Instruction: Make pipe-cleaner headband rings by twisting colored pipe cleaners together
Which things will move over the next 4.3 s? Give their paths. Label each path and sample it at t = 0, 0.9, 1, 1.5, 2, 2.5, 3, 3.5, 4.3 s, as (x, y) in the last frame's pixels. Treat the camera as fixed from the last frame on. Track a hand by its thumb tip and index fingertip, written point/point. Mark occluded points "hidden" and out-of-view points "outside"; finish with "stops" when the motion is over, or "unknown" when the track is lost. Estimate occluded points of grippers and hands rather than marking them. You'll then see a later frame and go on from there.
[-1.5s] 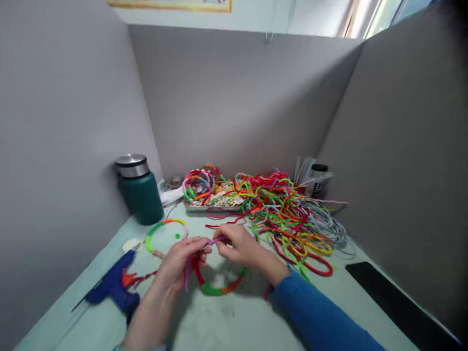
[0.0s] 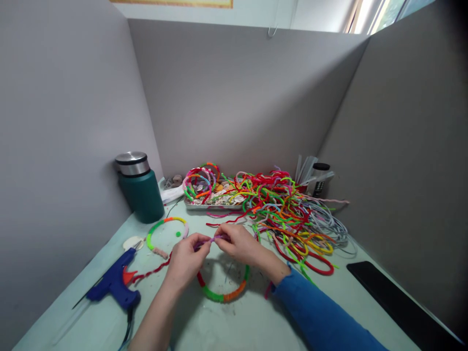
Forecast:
multicolored pipe-cleaner ring: (222, 297) (228, 294) (228, 294) (225, 295) (227, 291) (229, 292) (221, 286) stops
right hand: (218, 241)/(218, 242) (217, 242)/(218, 238) (218, 242)/(218, 239) (220, 244)/(216, 240) (221, 241)/(218, 239) (220, 243)/(220, 245) (219, 237)/(220, 242) (219, 234)/(212, 234) (218, 233)/(214, 234)

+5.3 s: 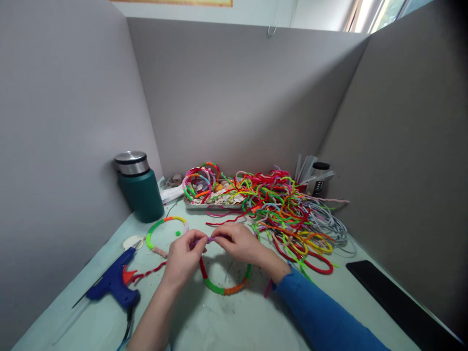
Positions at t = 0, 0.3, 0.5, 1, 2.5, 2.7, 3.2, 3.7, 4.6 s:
left hand: (209, 238)/(208, 242) (210, 237)/(206, 238) (209, 239)/(205, 237) (213, 242)/(211, 240) (211, 239)/(214, 237) (214, 240)/(216, 240) (209, 237)/(212, 236) (210, 237)/(211, 241) (218, 243)/(217, 249)

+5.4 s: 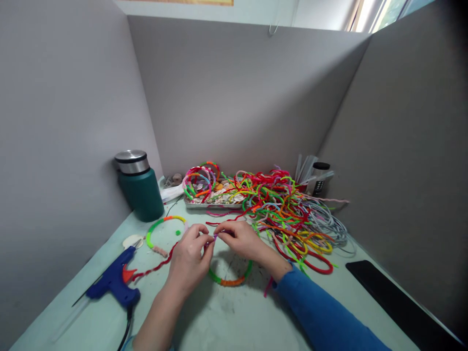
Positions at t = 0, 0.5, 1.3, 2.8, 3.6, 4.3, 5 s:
multicolored pipe-cleaner ring: (222, 283) (223, 287) (224, 292) (221, 282) (220, 276) (221, 281) (221, 283)
left hand: (212, 241)/(215, 244) (209, 237)/(210, 239) (211, 239)/(211, 243) (211, 242)/(214, 238) (210, 235)/(213, 235) (208, 233)/(205, 234) (212, 238)/(212, 241)

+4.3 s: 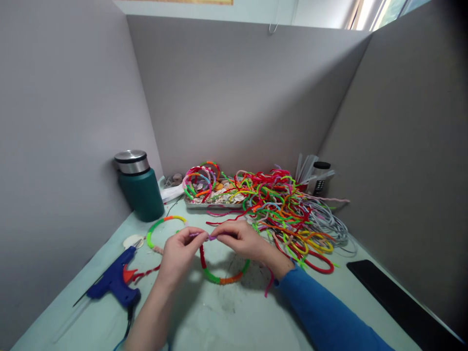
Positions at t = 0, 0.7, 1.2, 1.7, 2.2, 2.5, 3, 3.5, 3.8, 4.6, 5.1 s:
left hand: (208, 233)/(205, 234) (212, 238)/(212, 241) (210, 237)/(212, 237) (211, 240)/(214, 239) (207, 237)/(209, 237) (210, 236)/(212, 237) (208, 234)/(210, 235) (207, 237)/(205, 237) (209, 239)/(207, 241) (210, 236)/(209, 240) (208, 235)/(209, 236)
right hand: (219, 237)/(210, 238) (220, 232)/(212, 233) (221, 230)/(213, 230) (222, 231)/(211, 230) (223, 229)/(214, 228) (223, 229)/(214, 229) (221, 235)/(211, 237) (220, 241)/(210, 243) (220, 243)/(211, 246) (221, 233)/(211, 233) (222, 232)/(212, 231)

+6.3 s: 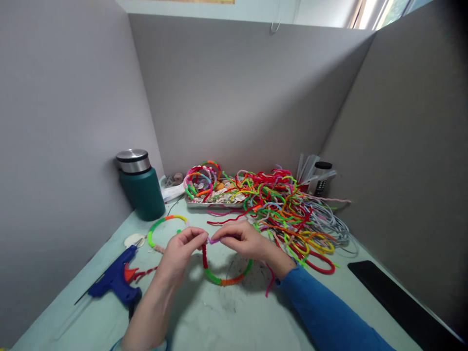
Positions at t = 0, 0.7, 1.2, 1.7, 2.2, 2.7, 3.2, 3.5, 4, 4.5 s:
purple pipe cleaner: (211, 241) (215, 233) (215, 232) (214, 233) (214, 236) (210, 244) (215, 233) (215, 233) stops
right hand: (222, 240)/(211, 242) (222, 233)/(212, 231) (223, 231)/(212, 230) (222, 233)/(212, 232) (222, 235)/(211, 235) (223, 242)/(207, 243) (221, 233)/(212, 233) (221, 233)/(212, 233) stops

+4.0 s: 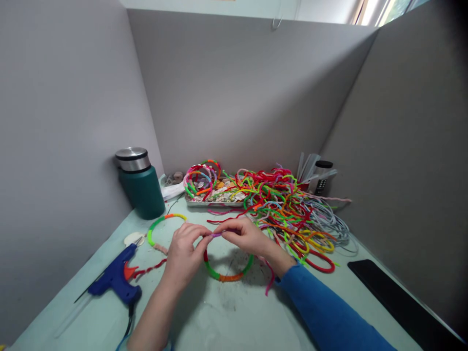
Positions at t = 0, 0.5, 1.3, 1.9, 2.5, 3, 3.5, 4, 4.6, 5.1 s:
left hand: (211, 235)/(214, 237) (213, 237)/(212, 235) (209, 234)/(208, 234) (204, 234)/(206, 232) (202, 235)/(205, 232) (206, 234)/(206, 232) (210, 233)/(205, 230) (206, 231)/(205, 230) (203, 232)/(205, 231) (201, 232)/(205, 233)
right hand: (222, 234)/(214, 236) (221, 234)/(214, 235) (223, 228)/(222, 228) stops

